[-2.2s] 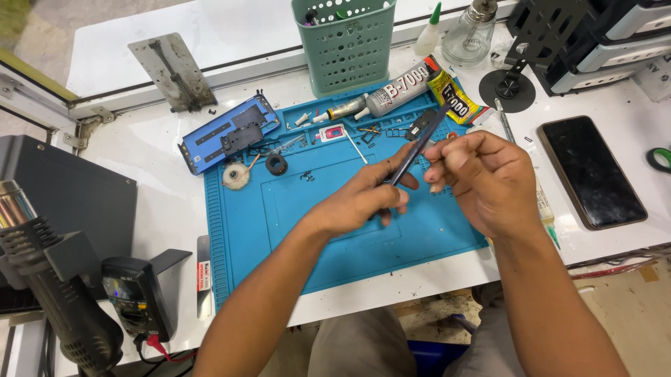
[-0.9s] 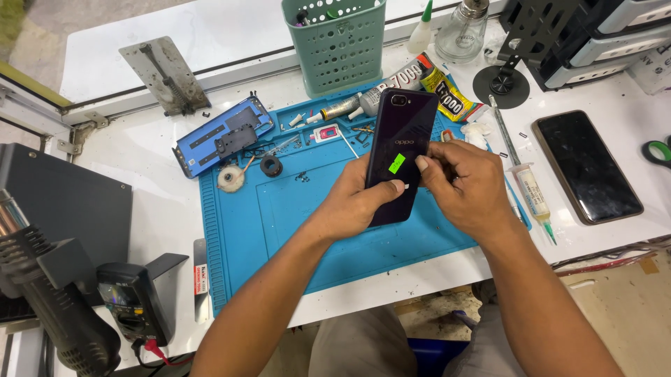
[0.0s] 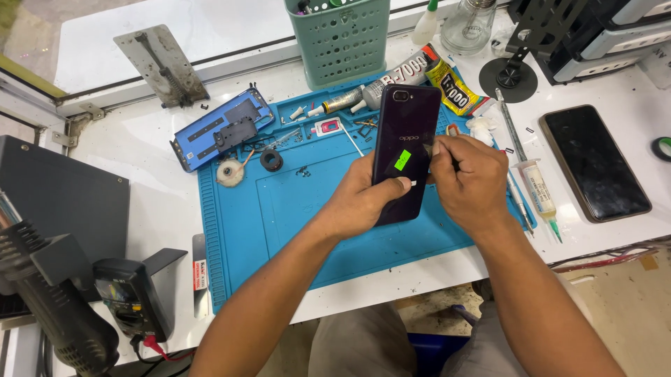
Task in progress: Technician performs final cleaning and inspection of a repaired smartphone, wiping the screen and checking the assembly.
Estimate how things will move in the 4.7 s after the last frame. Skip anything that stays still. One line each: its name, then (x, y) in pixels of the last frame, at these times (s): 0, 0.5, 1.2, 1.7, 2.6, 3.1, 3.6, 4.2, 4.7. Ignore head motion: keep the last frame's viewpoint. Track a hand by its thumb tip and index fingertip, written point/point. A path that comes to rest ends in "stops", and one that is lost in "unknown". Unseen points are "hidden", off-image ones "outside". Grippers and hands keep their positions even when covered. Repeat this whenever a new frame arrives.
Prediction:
dark purple Oppo smartphone: (405, 154) (398, 149) (405, 149) (415, 158) (419, 186) (402, 175) (405, 174) (375, 157) (375, 159)
piece of clear tape: (428, 150) (421, 143) (429, 137) (448, 134) (488, 122) (487, 148) (489, 168) hidden hidden
left hand: (407, 176)/(412, 180) (402, 169)/(411, 167) (406, 174)/(411, 174) (420, 189)/(433, 172) (394, 207)/(441, 196) (374, 189)/(424, 184) (372, 185)/(427, 183) (387, 168)/(389, 150) (388, 168)/(386, 154)
right hand: (442, 141)/(429, 152) (427, 140)/(420, 142) (444, 136)/(442, 145) (470, 125)/(465, 135) (511, 117)/(504, 112) (498, 145)/(505, 120) (487, 175)/(470, 173) (443, 154)/(434, 178) (440, 155)/(430, 146)

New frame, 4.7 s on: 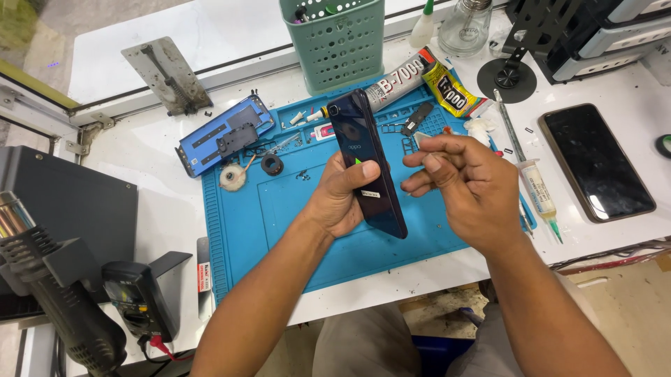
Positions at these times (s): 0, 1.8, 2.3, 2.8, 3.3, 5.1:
dark purple Oppo smartphone: (368, 163) (371, 148) (368, 161) (373, 158) stops
left hand: (381, 172)/(379, 158) (382, 163)/(382, 150) (379, 162)/(381, 151) (383, 161)/(380, 154) (385, 161)/(383, 150) (387, 156)/(389, 142)
right hand: (430, 158)/(421, 149) (458, 339)/(432, 274) (633, 302)/(616, 277) outside/(614, 368) (624, 340)/(626, 345) unknown

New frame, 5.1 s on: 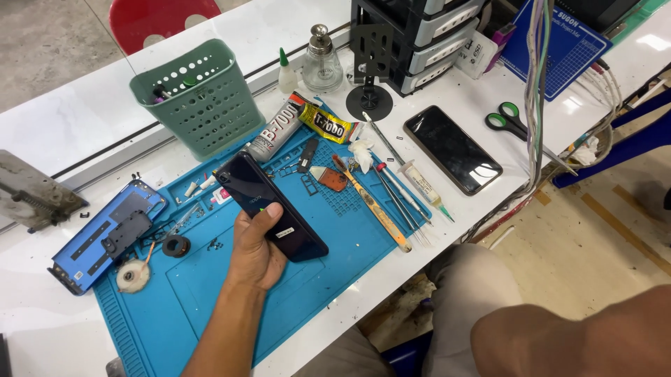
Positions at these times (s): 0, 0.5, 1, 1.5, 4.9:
left hand: (282, 205)/(280, 192) (282, 207)/(281, 189) (277, 215)/(273, 204) (277, 216)/(273, 207) (288, 218)/(280, 202)

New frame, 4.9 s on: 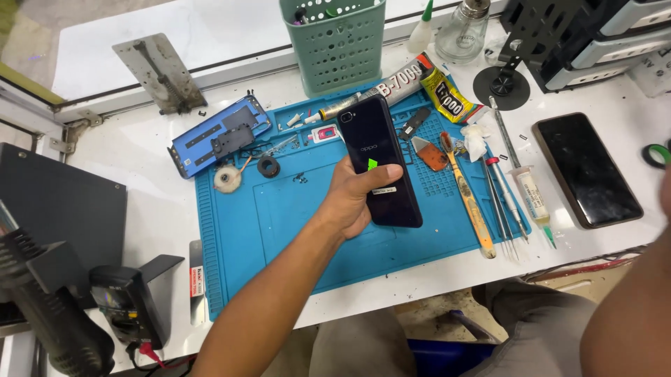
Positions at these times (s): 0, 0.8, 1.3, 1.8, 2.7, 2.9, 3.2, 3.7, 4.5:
dark purple Oppo smartphone: (381, 161) (388, 166) (395, 171) (398, 170) (400, 171) (401, 171) (402, 173) (407, 178) (399, 186)
left hand: (400, 171)/(391, 154) (404, 178)/(397, 157) (410, 185)/(407, 161) (417, 181)/(410, 163) (418, 177)/(408, 166) (419, 178)/(408, 167) (422, 181)/(411, 170) (419, 178)/(412, 174) (422, 187)/(412, 181)
right hand: (667, 133)/(656, 105) (444, 171)/(438, 170) (436, 183)/(433, 176) (435, 181)/(431, 174) (437, 178)/(432, 172) (435, 180)/(435, 169) (432, 181)/(437, 163) (431, 190)/(434, 181) (420, 203)/(422, 194)

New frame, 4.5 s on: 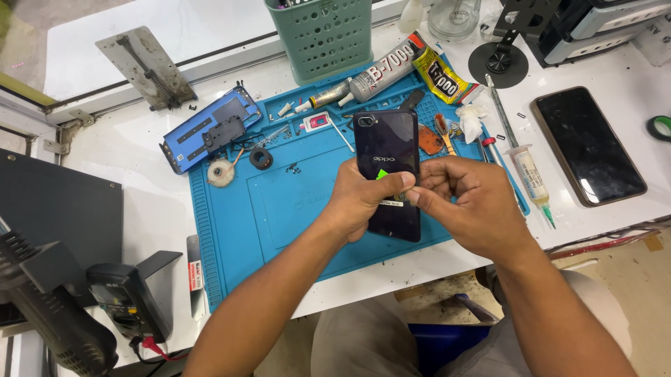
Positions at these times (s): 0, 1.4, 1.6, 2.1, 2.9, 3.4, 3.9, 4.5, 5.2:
dark purple Oppo smartphone: (389, 175) (393, 180) (395, 184) (396, 187) (389, 179) (384, 173) (386, 183) (398, 193) (440, 185)
left hand: (412, 175)/(402, 169) (412, 181)/(406, 176) (413, 181)/(409, 178) (410, 181)/(412, 182) (400, 171)/(406, 178) (399, 172)/(412, 163) (398, 188)/(411, 173) (397, 188)/(412, 183) (405, 177)/(432, 195)
right hand: (410, 192)/(412, 182) (416, 201)/(421, 193) (418, 195)/(423, 196) (418, 186)/(420, 194) (405, 232)/(408, 178) (406, 236)/(402, 169) (411, 237)/(403, 181) (413, 203)/(417, 177) (442, 167)/(468, 136)

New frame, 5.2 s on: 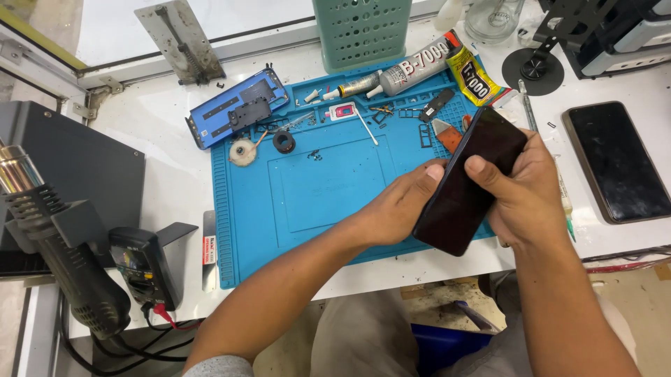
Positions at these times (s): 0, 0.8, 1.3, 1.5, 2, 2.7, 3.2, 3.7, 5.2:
dark purple Oppo smartphone: (470, 181) (607, 167) (573, 169) (570, 168) (519, 192) (492, 211) (481, 209) (480, 212) (471, 211)
small black SIM tray: (425, 135) (425, 135) (414, 153) (415, 158) (437, 152) (440, 173) (431, 173) hidden hidden
left hand: (439, 168)/(461, 191) (424, 161)/(426, 144) (420, 166)/(401, 157) (411, 165)/(401, 156) (429, 158)/(421, 158) (432, 170)/(421, 166) (425, 174)/(420, 170) (431, 171)/(431, 160) (439, 184)/(449, 153)
right hand: (473, 163)/(501, 136) (630, 123)/(597, 101) (595, 125)/(583, 114) (594, 125)/(576, 105) (518, 154)/(530, 111) (480, 174)/(472, 127) (465, 180)/(470, 131) (463, 180)/(465, 133) (464, 174)/(452, 131)

